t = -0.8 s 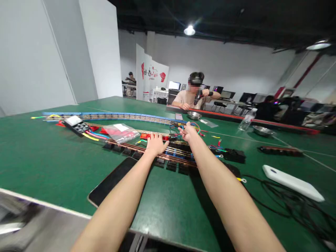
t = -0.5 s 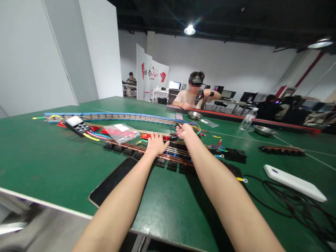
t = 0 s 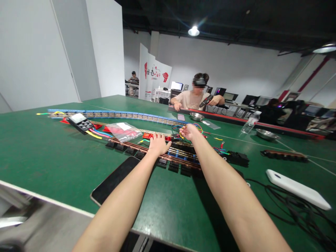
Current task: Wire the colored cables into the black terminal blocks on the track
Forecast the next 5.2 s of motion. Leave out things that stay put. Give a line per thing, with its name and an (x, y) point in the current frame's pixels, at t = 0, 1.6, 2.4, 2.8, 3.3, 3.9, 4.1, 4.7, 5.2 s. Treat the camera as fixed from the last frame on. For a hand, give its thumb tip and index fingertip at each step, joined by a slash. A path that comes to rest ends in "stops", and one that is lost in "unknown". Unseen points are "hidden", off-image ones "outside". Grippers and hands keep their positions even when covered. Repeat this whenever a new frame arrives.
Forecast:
yellow-handled pliers: (179, 133) (179, 130) (179, 126) (186, 124) (197, 128) (219, 142) (223, 145) (228, 155) (229, 156)
blue wire with ring terminal: hidden hidden hidden hidden (188, 116) (209, 125) (217, 127) (230, 133) (231, 136)
left hand: (171, 141)/(163, 135) (171, 142)/(163, 136) (172, 142)/(164, 136) (171, 142)/(164, 136) (171, 143)/(164, 135) (173, 143)/(169, 138) stops
right hand: (182, 122)/(181, 124) (180, 119)/(179, 121) (180, 121)/(180, 123) (187, 120)/(188, 121) (199, 128)/(198, 125) (226, 142)/(227, 146) (231, 147)/(229, 149) (232, 155)/(231, 149) (231, 155)/(227, 147)

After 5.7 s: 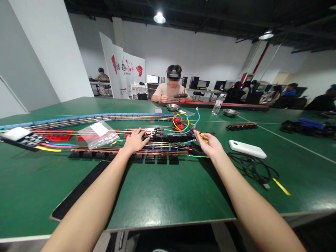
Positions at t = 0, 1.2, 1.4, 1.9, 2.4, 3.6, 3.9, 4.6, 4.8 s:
yellow-handled pliers: (202, 137) (198, 134) (197, 133) (195, 129) (190, 126) (192, 129) (206, 110) (217, 121) (210, 131)
blue wire with ring terminal: (198, 120) (175, 129) (175, 128) (172, 127) (172, 124) (177, 117) stops
right hand: (202, 134)/(199, 130) (209, 127)/(202, 132) (209, 128)/(202, 131) (206, 125)/(199, 127) (200, 128)/(195, 127) (202, 126)/(203, 129) (221, 116)/(219, 121) (235, 126)/(234, 132) (228, 128)/(224, 130)

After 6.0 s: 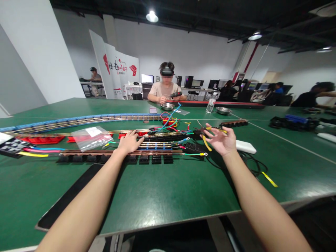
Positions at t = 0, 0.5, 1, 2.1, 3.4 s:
yellow-handled pliers: (205, 134) (196, 139) (187, 141) (178, 140) (201, 176)
left hand: (144, 137)/(139, 136) (144, 137)/(139, 137) (158, 132)/(155, 139) (175, 147)/(172, 150) (152, 137)/(148, 137)
right hand: (221, 127)/(216, 128) (210, 130)/(202, 135) (205, 135)/(198, 139) (187, 139)/(194, 153) (202, 170)/(202, 179)

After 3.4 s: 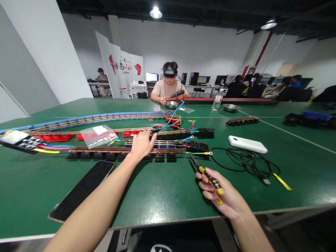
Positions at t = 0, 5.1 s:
yellow-handled pliers: (206, 176) (191, 156)
left hand: (156, 135)/(152, 135) (153, 209)/(138, 227)
right hand: (206, 170)/(207, 179) (188, 149)/(187, 155)

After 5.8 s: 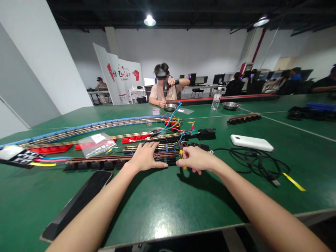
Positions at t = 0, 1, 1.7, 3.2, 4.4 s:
yellow-handled pliers: (182, 152) (182, 151) (190, 155) (195, 158) (203, 157)
left hand: (168, 166)/(160, 143) (167, 164)/(160, 142) (167, 164)/(160, 143) (163, 152)/(160, 148) (164, 155)/(160, 150)
right hand: (178, 164)/(185, 162) (183, 165)/(184, 157) (186, 151)/(187, 154) (191, 157)/(194, 157) (205, 156)/(200, 151)

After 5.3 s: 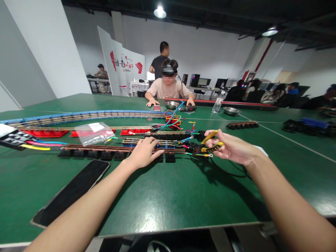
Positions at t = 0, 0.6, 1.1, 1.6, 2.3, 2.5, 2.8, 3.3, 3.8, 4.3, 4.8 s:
yellow-handled pliers: (207, 145) (195, 136) (198, 138) stops
green wire with yellow-sleeved ring terminal: (201, 155) (202, 158) (201, 163) (199, 165) (200, 164) (201, 165) (201, 165) (202, 165) (202, 163) (203, 160) (204, 158)
right hand: (213, 135)/(207, 136) (189, 132)/(196, 132) (192, 126)/(203, 133) (191, 127)/(206, 134) (191, 128)/(205, 134) (191, 128)/(207, 135) (191, 128)/(206, 135) (190, 128)/(198, 128) (187, 134)/(193, 134) (189, 137)/(192, 129) (195, 138)/(192, 128)

